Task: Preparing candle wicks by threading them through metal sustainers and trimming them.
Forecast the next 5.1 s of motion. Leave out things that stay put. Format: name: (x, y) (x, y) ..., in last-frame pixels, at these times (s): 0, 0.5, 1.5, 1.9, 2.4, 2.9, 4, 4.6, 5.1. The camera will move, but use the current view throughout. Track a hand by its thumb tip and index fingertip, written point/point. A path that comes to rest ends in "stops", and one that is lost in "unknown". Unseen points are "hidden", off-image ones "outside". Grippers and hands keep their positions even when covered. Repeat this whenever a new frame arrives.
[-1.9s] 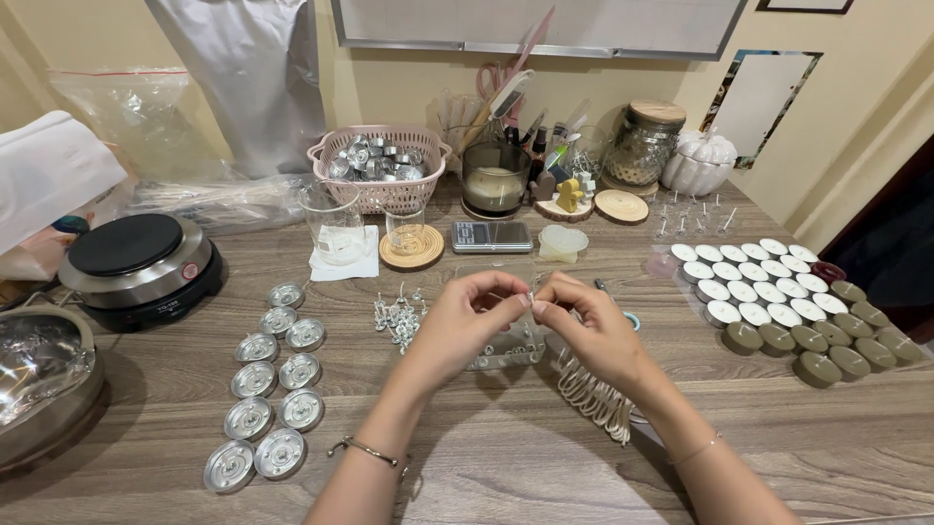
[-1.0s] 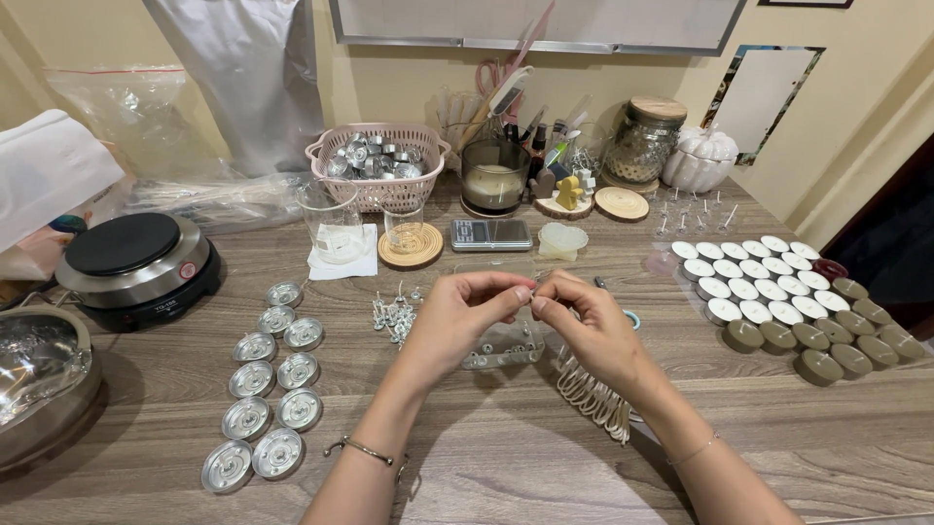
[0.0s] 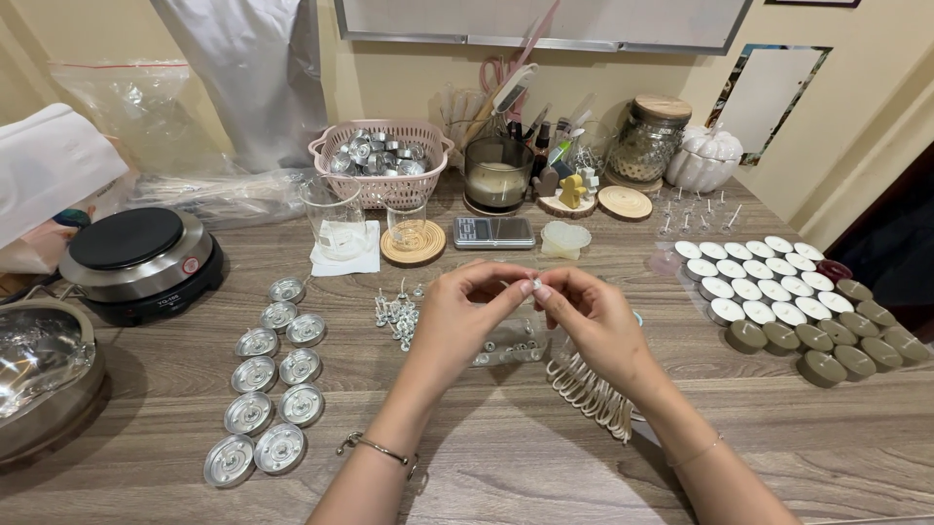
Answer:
light blue handled cutters: (635, 316) (635, 316) (635, 316) (611, 313) (599, 284) (533, 305) (578, 279) (609, 313) (615, 315)
small metal wick sustainer: (534, 284) (533, 287) (527, 275) (523, 270) (504, 259) (505, 256) (436, 258) hidden hidden
left hand: (525, 288)/(531, 277) (529, 295)/(531, 285) (521, 288)/(526, 280) (516, 277)/(519, 270) (500, 268)/(502, 260) (495, 264)/(498, 256) (437, 259)/(435, 257) (411, 300)/(403, 300) (434, 281)/(431, 276)
right hand: (539, 293)/(530, 288) (540, 294)/(539, 287) (568, 277)/(569, 272) (609, 325)/(623, 319) (603, 297)/(603, 282) (540, 316)/(507, 320) (575, 292)/(555, 270) (602, 327)/(612, 306) (570, 289)/(572, 287)

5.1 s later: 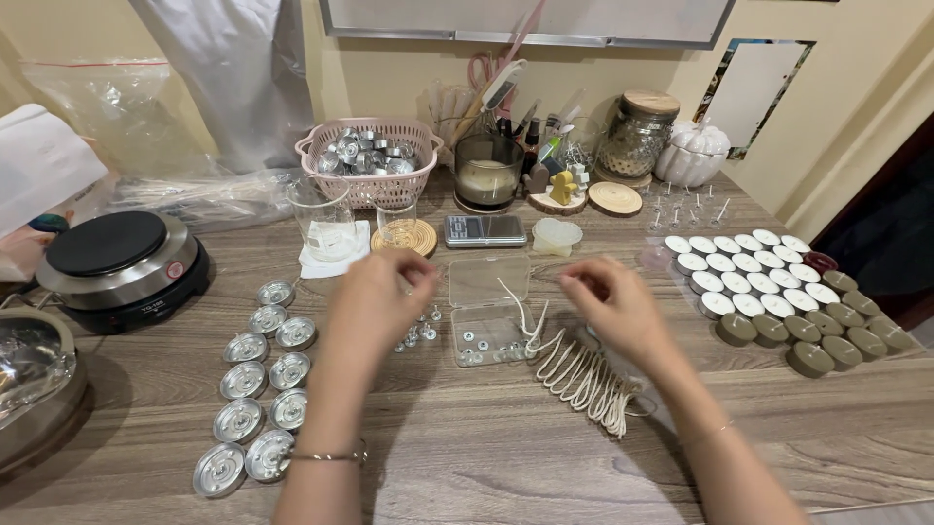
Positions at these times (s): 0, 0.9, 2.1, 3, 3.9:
small metal wick sustainer: hidden hidden (498, 276) (515, 292) (520, 280)
left hand: (425, 279)/(422, 274) (450, 326)/(457, 328) (491, 277)/(497, 277) (513, 294)/(518, 293) (514, 283)/(524, 278)
right hand: (562, 285)/(564, 283) (524, 294)/(529, 294) (519, 298)/(519, 291) (526, 298)/(511, 303) (534, 288)/(526, 308)

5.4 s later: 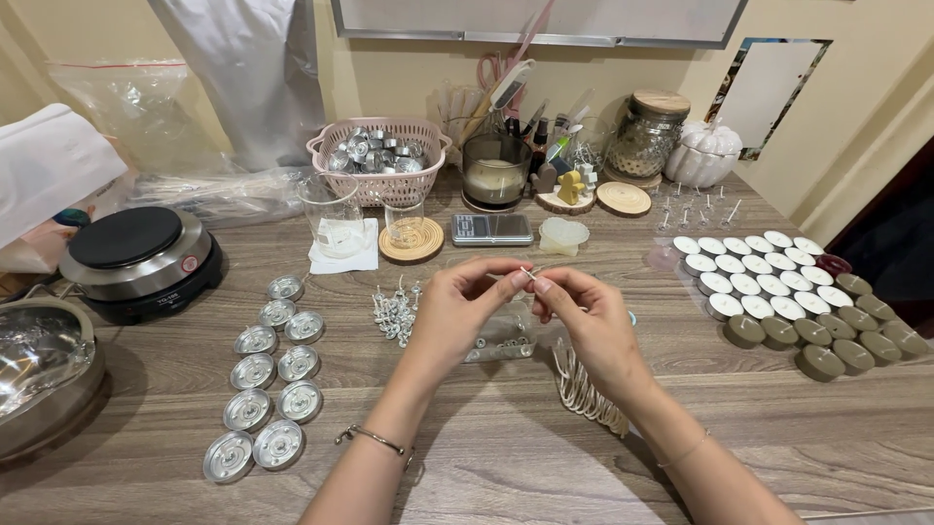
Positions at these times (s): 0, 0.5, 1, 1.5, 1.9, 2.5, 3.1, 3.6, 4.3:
light blue handled cutters: (630, 315) (630, 315) (614, 311) (603, 309) (612, 318) (536, 309) (531, 304) (530, 305) (600, 299)
small metal wick sustainer: (528, 274) (530, 283) (532, 284) (522, 276) (515, 265) (498, 251) (509, 257) (505, 257) hidden
left hand: (519, 278)/(526, 266) (527, 286)/(529, 272) (526, 295)/(528, 282) (513, 284)/(516, 275) (508, 275)/(512, 268) (492, 258)/(495, 251) (500, 267)/(503, 258) (498, 266)/(501, 257) (416, 283)/(411, 283)
right hand: (541, 287)/(526, 284) (539, 288)/(523, 280) (538, 291)/(534, 280) (610, 319)/(617, 321) (618, 334)/(630, 322) (536, 329)/(511, 321) (536, 322)/(501, 314) (536, 318)/(500, 310) (604, 319)/(613, 297)

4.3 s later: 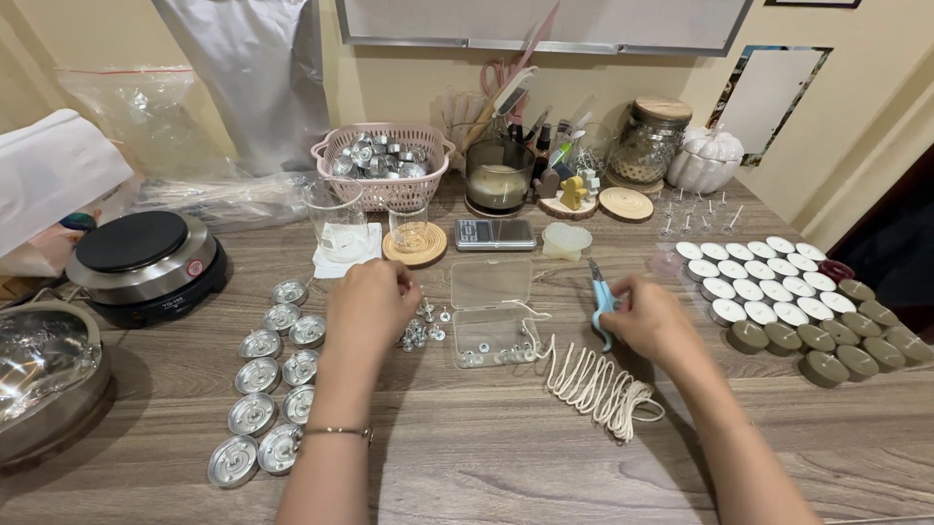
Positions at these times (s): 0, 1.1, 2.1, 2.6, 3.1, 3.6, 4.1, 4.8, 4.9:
light blue handled cutters: (601, 303) (616, 319) (616, 319) hidden hidden hidden hidden hidden hidden
bundle of white wick cord: (597, 388) (587, 399) stops
small metal wick sustainer: hidden hidden (504, 307) (523, 296) (527, 296) stops
left hand: (417, 287)/(412, 287) (474, 347)/(461, 337) (500, 317)/(498, 321) (518, 296)/(520, 298) (522, 299)/(523, 294) (522, 299)/(524, 291) stops
right hand: (605, 324)/(614, 301) (520, 319)/(523, 312) (531, 310)/(533, 307) (534, 302)/(534, 300) (534, 303)/(535, 307) (537, 300)/(531, 295) stops

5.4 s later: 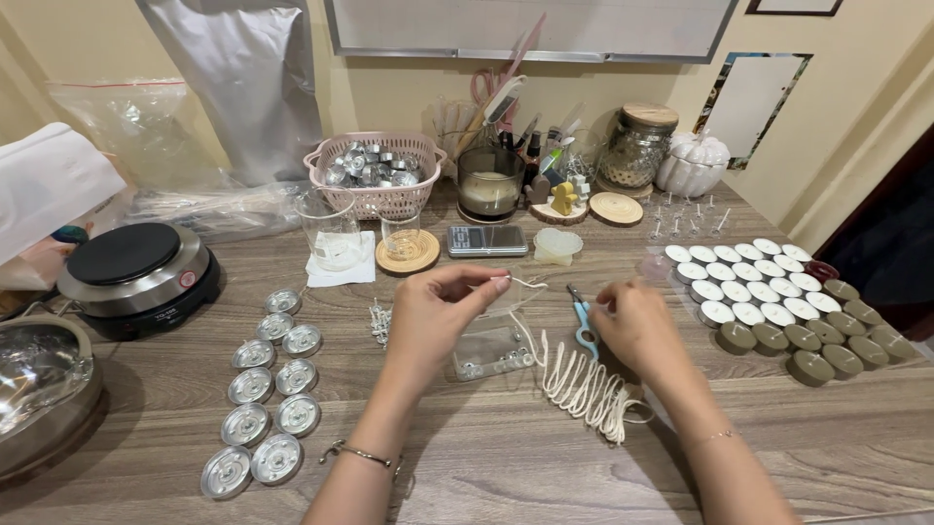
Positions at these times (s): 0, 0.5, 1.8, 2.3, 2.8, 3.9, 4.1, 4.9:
light blue handled cutters: (584, 321) (586, 313) (512, 331) (516, 320) (517, 319) (617, 315) (603, 325) (603, 337)
clear plastic box of sustainers: (490, 332) (490, 332) (490, 332) (490, 332) (490, 332) (490, 332) (490, 332) (529, 317)
small metal wick sustainer: (509, 277) (503, 270) (481, 260) (496, 266) (493, 267) hidden hidden hidden
left hand: (504, 288)/(506, 276) (495, 280)/(500, 270) (476, 266)/(481, 258) (487, 274)/(491, 265) (486, 274)/(488, 266) (416, 323)/(414, 321) (433, 297)/(418, 283) (527, 364)/(515, 341)
right hand: (588, 313)/(600, 306) (590, 337)/(597, 331) (511, 353)/(491, 324) (516, 336)/(491, 315) (523, 327)/(497, 324) (619, 333)/(621, 310) (606, 337)/(598, 308) (586, 295)/(584, 294)

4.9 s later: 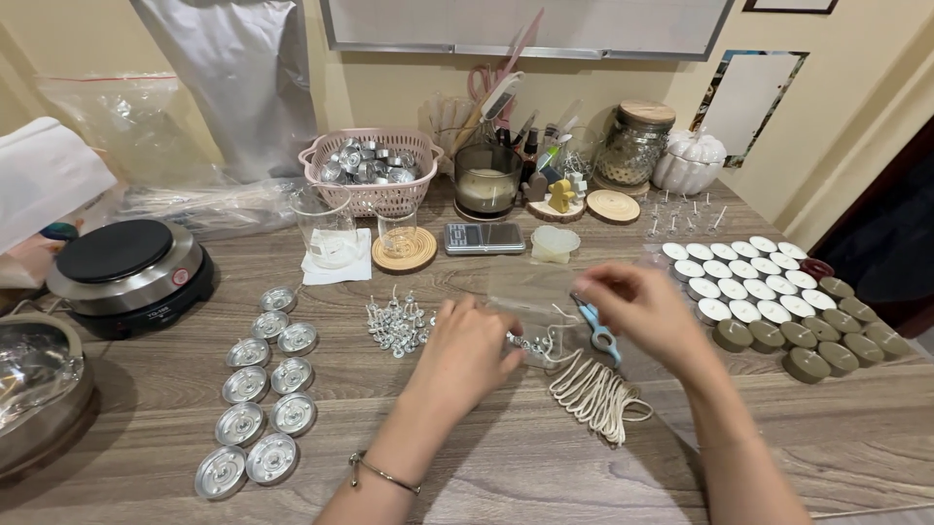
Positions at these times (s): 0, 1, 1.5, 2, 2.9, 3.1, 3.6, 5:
bundle of white wick cord: (594, 394) (591, 388) (586, 388) (581, 391) (576, 389) (575, 390) (573, 392) (581, 390)
clear plastic box of sustainers: (522, 314) (512, 338) stops
left hand: (521, 360)/(509, 337) (525, 335)/(524, 334) (522, 286)/(534, 281) (504, 282)/(523, 275) (511, 279)/(528, 279) (516, 284)/(530, 279) (518, 283)/(521, 276) (523, 295)/(528, 284)
right hand: (579, 291)/(577, 290) (585, 272)/(573, 278) (562, 281)/(550, 277) (544, 290)/(536, 283) (532, 290)/(527, 286) (532, 291)/(528, 284) (534, 292)/(530, 284) (539, 295)/(534, 285)

